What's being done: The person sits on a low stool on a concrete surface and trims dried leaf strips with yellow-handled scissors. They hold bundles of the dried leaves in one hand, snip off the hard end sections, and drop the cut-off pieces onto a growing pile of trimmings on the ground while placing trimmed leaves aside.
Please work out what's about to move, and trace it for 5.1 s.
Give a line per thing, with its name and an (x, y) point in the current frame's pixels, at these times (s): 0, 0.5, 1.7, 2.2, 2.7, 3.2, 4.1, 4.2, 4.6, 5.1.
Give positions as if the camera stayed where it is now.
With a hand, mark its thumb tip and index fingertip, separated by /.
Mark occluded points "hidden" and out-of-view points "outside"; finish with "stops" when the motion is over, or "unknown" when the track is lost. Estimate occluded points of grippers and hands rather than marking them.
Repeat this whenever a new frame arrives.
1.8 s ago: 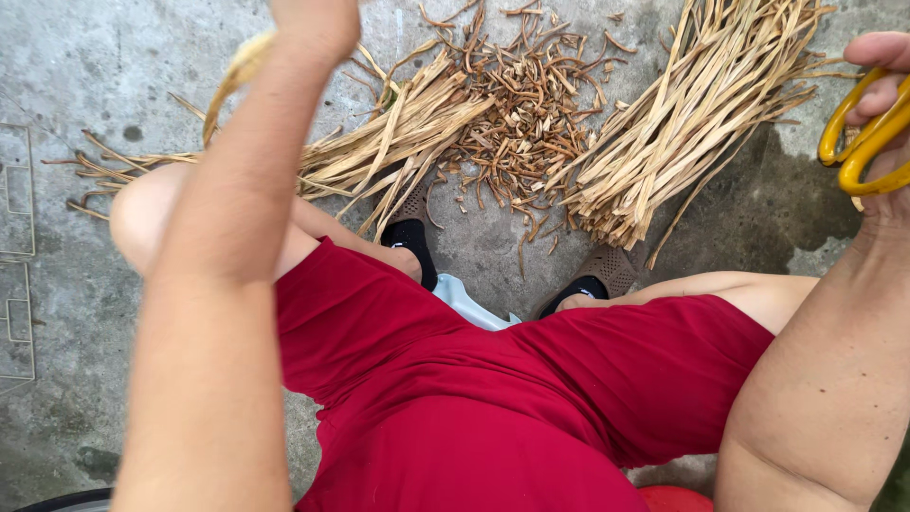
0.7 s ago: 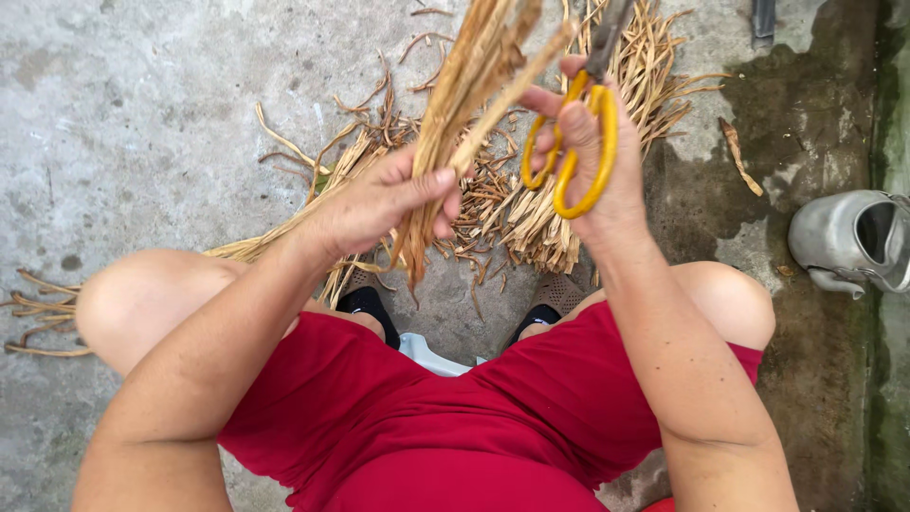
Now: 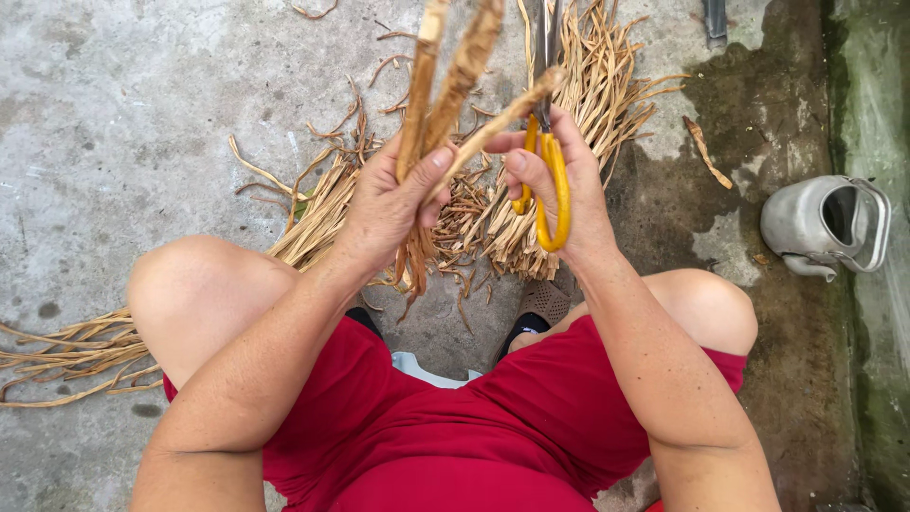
yellow-handled scissors: (545, 139) (539, 185) (519, 199) (528, 194) (540, 184) (529, 201) (533, 182) (530, 189) (552, 168) (562, 163)
bundle of tan dried leaf strips: (427, 149) (379, 130) (395, 139) (399, 145) (398, 155) (391, 163) (375, 165) (379, 170) (430, 205) (431, 181)
left hand: (444, 152)/(454, 150) (413, 137)/(405, 126) (405, 132)/(418, 127) (408, 138)/(424, 131) (409, 147)/(424, 158) (407, 159)/(427, 175) (384, 154)/(410, 181) (388, 157)/(400, 201) (440, 195)/(467, 223) (455, 206)/(456, 195)
right hand: (512, 151)/(520, 109) (503, 211)/(513, 156) (478, 227)/(507, 172) (484, 215)/(515, 169) (500, 202)/(521, 175) (490, 227)/(505, 171) (498, 203)/(513, 170) (488, 208)/(503, 168) (496, 191)/(520, 148) (516, 171)/(534, 133)

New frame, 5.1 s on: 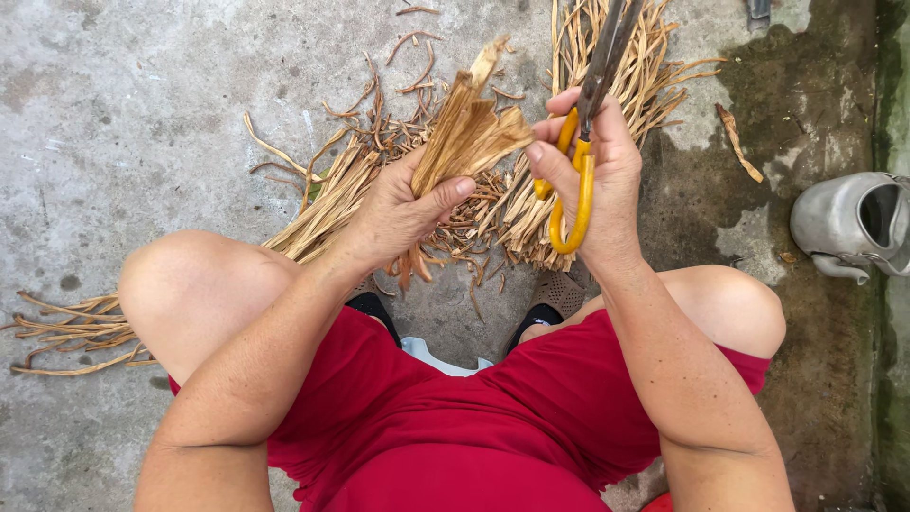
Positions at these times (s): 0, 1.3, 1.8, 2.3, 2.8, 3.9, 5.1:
yellow-handled scissors: (583, 139) (571, 150) (521, 185) (517, 184) (519, 172) (496, 167) (559, 95)
bundle of tan dried leaf strips: (444, 156) (421, 152) (402, 136) (384, 134) (396, 149) (432, 152) (536, 96)
left hand: (467, 183)/(469, 172) (425, 161)/(432, 156) (413, 136)/(414, 140) (398, 127)/(406, 133) (397, 121)/(421, 124) (451, 147)/(463, 139) (493, 187)/(480, 147)
right hand: (534, 147)/(555, 107) (524, 163)/(543, 137) (482, 209)/(501, 155) (482, 210)/(499, 162) (482, 197)/(504, 154) (454, 176)/(470, 153) (509, 110)/(535, 70)

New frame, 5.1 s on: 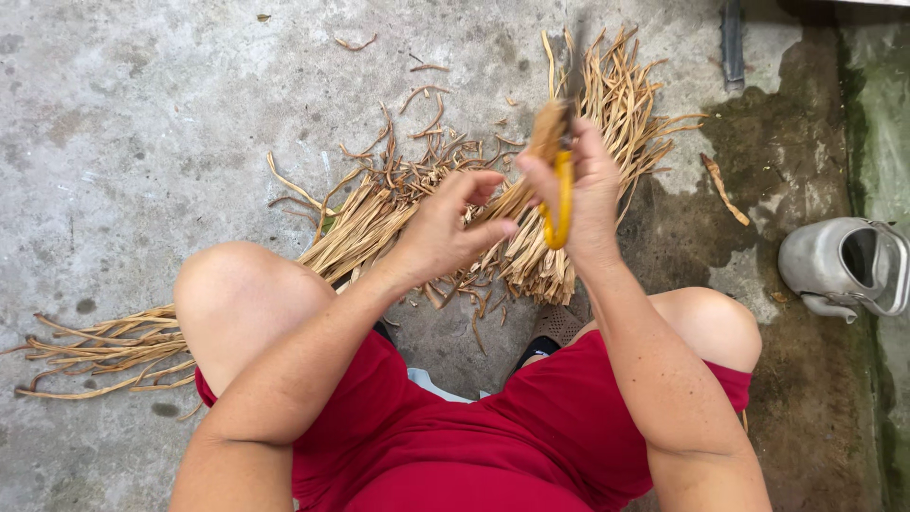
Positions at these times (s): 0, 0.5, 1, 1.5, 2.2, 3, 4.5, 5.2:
yellow-handled scissors: (564, 149) (510, 250) (468, 318) (491, 311) (527, 219) (545, 229) (544, 231) (508, 235)
bundle of tan dried leaf strips: (545, 149) (442, 197) (342, 152) (332, 177) (393, 174) (376, 179) (359, 166) (373, 193)
left hand: (506, 228)/(493, 192) (417, 140)/(453, 147) (296, 59)/(323, 53) (329, 84)/(350, 82) (425, 162)/(440, 160) (399, 187)/(406, 177) (374, 170)/(386, 168) (385, 205)/(401, 206)
right hand: (521, 161)/(544, 128) (469, 244)/(483, 211) (455, 338)/(453, 312) (474, 338)/(458, 293) (506, 232)/(506, 225) (513, 248)/(523, 209) (517, 244)/(518, 230) (524, 237)/(479, 250)

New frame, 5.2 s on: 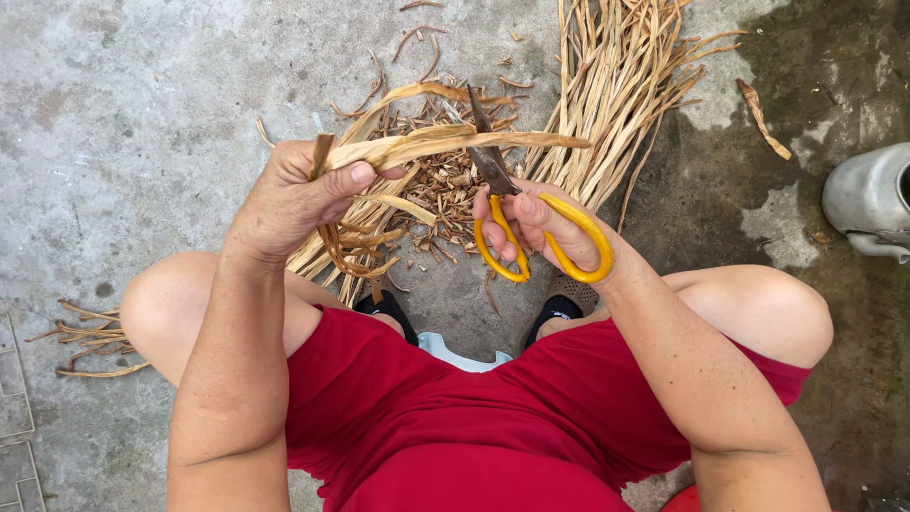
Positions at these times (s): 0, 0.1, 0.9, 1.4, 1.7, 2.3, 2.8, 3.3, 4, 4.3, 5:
yellow-handled scissors: (512, 196) (510, 199) (524, 184) (508, 199) (504, 191) (502, 208) (529, 174) (524, 173) (523, 172) (476, 199) (480, 168)
bundle of tan dried leaf strips: (355, 159) (362, 159) (345, 158) (293, 147) (324, 169) (268, 146) (282, 148) (281, 150) (269, 147) (290, 154) (249, 147)
left hand: (370, 172)/(390, 171) (375, 171)/(396, 171) (361, 169)/(380, 173) (285, 149)/(309, 153) (328, 182)/(345, 172) (256, 139)/(278, 141) (279, 147)/(306, 152) (283, 142)/(302, 153) (265, 145)/(296, 155) (287, 158)/(319, 162) (230, 145)/(283, 166)
right hand: (530, 200)/(481, 215) (525, 208)/(485, 219) (505, 189)/(501, 198) (493, 206)/(478, 207) (487, 200)/(473, 203) (480, 219)/(469, 208) (530, 192)/(495, 181) (529, 192)/(492, 178) (517, 164)/(499, 186) (473, 200)/(451, 215) (460, 159)/(460, 181)

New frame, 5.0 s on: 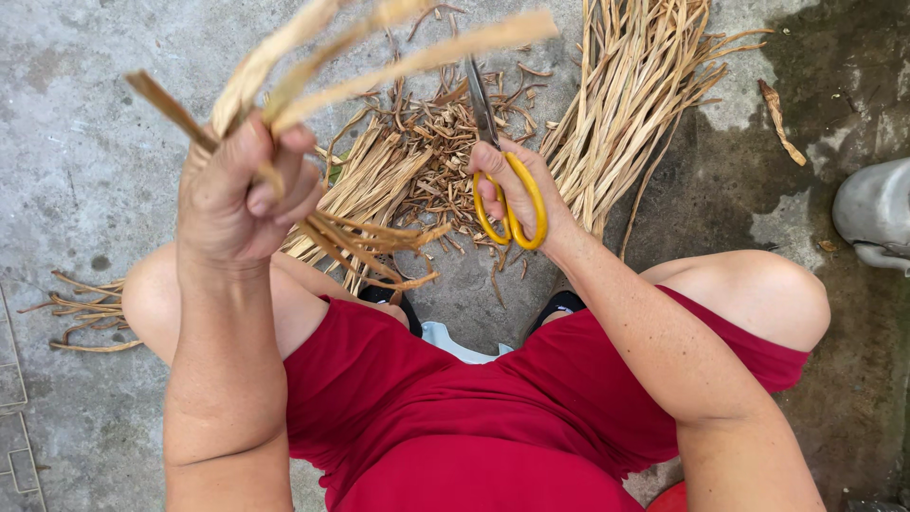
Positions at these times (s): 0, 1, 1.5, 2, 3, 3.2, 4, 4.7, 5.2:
yellow-handled scissors: (498, 159) (674, 155) (789, 152) (904, 192) outside outside (823, 217) (742, 129) (743, 130)
bundle of tan dried leaf strips: (263, 128) (544, 173) (485, 149) (522, 43) (595, 149) (595, 152) hidden hidden hidden
bundle of brown dried leaf strips: hidden hidden hidden hidden hidden hidden hidden (328, 214) (318, 190)
left hand: (244, 125)/(299, 149) (537, 241)/(552, 216) (497, 144)/(517, 160) (577, 10)/(566, 17) (577, 214)/(575, 170) (585, 226)/(579, 177) (332, 192)/(318, 178) (347, 227)/(328, 209) (325, 204)/(320, 197)

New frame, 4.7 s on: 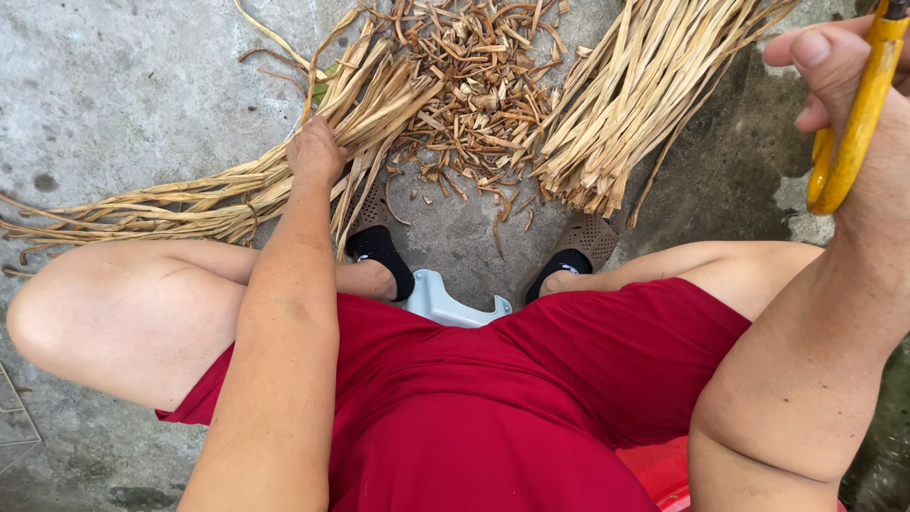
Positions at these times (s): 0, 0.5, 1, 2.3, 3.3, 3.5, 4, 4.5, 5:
yellow-handled scissors: (860, 107) (870, 113) (845, 95) (723, 55) (623, 92) (629, 95) (630, 107) (650, 93) (591, 109)
bundle of brown dried leaf strips: (327, 135) (319, 108) (131, 182) (511, 53) (507, 47) (502, 45) (500, 46) (481, 43) (473, 46)
left hand: (349, 152)/(328, 130) (327, 127)/(320, 117) outside (562, 101)/(572, 70) (559, 84)/(563, 75) (550, 80)/(550, 66) (546, 82)/(546, 66) (523, 63)/(539, 42) (509, 48)/(525, 28)
right hand: (805, 44)/(787, 63) (830, 51)/outside (810, 47)/outside (666, 71)/outside (566, 105)/(590, 46) (564, 129)/(597, 49) (570, 137)/(585, 65) (573, 123)/(610, 51) (521, 137)/(572, 61)

